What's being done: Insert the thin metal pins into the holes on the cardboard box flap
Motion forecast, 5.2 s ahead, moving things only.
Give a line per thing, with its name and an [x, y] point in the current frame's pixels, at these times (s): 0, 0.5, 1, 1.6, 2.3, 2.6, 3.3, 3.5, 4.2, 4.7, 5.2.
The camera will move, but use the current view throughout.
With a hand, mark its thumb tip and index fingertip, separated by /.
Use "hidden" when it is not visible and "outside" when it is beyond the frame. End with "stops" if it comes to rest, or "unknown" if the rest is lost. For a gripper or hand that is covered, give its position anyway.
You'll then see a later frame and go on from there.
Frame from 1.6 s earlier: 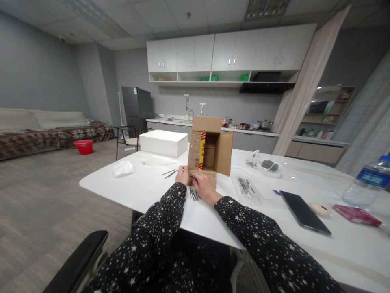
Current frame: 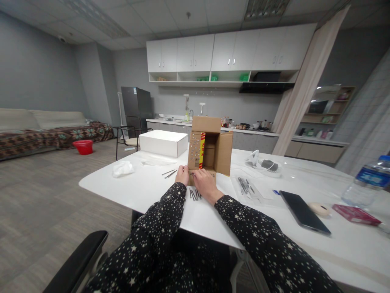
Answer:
right hand: [194, 176]/[192, 175] [195, 175]/[193, 175] [196, 175]/[194, 174] [197, 174]/[195, 168] [197, 173]/[196, 170] [197, 173]/[197, 171] [197, 174]/[197, 174] [197, 175]/[197, 175] [195, 180]/[196, 179] [192, 183]/[195, 184] [192, 184]/[195, 187]

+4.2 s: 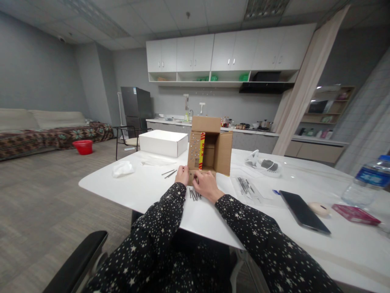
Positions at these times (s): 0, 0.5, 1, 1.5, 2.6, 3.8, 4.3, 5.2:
right hand: [195, 179]/[195, 179] [192, 183]/[194, 184] [191, 184]/[195, 187] [190, 184]/[194, 188] [188, 184]/[195, 190] [190, 181]/[194, 188] [190, 185]/[192, 186] [194, 196]/[195, 192]

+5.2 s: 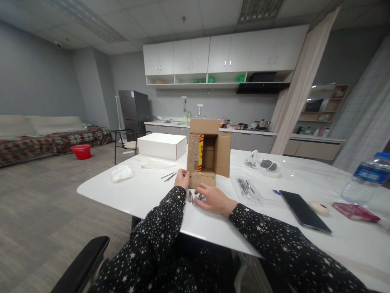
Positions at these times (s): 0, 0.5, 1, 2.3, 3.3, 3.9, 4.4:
right hand: [196, 201]/[197, 196] [197, 199]/[197, 194] [194, 196]/[195, 193] [193, 195]/[194, 193] [195, 194]/[196, 192] [188, 195]/[190, 190] [188, 201]/[191, 194]

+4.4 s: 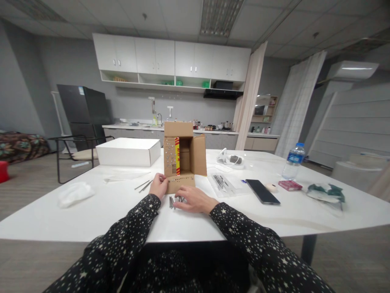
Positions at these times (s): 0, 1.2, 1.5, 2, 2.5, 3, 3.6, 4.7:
right hand: [175, 207]/[176, 200] [172, 210]/[175, 202] [171, 208]/[174, 200] [167, 211]/[163, 202] [171, 211]/[168, 205] [175, 208]/[174, 203] [172, 209]/[171, 205] [161, 214]/[160, 207]

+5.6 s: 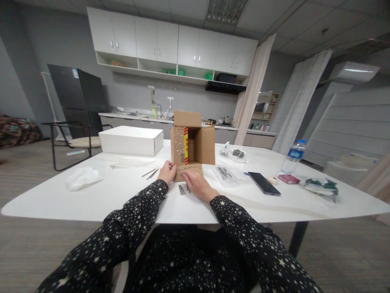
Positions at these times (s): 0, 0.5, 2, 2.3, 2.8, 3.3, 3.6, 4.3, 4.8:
thin metal pin: [183, 176] [191, 169] [187, 170] [187, 170] [186, 170] [186, 171] [186, 171] hidden hidden
right hand: [184, 177]/[182, 178] [195, 168]/[190, 168] [191, 172]/[187, 169] [190, 171]/[187, 170] [190, 171]/[187, 170] [189, 173]/[186, 171] [190, 174]/[185, 171] [191, 182]/[189, 183] [190, 187]/[189, 186]

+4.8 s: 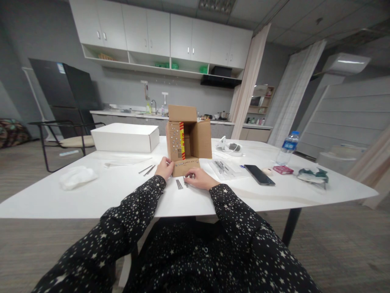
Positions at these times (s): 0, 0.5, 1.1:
right hand: [186, 180]/[186, 178] [184, 181]/[184, 178] [181, 190]/[181, 177]

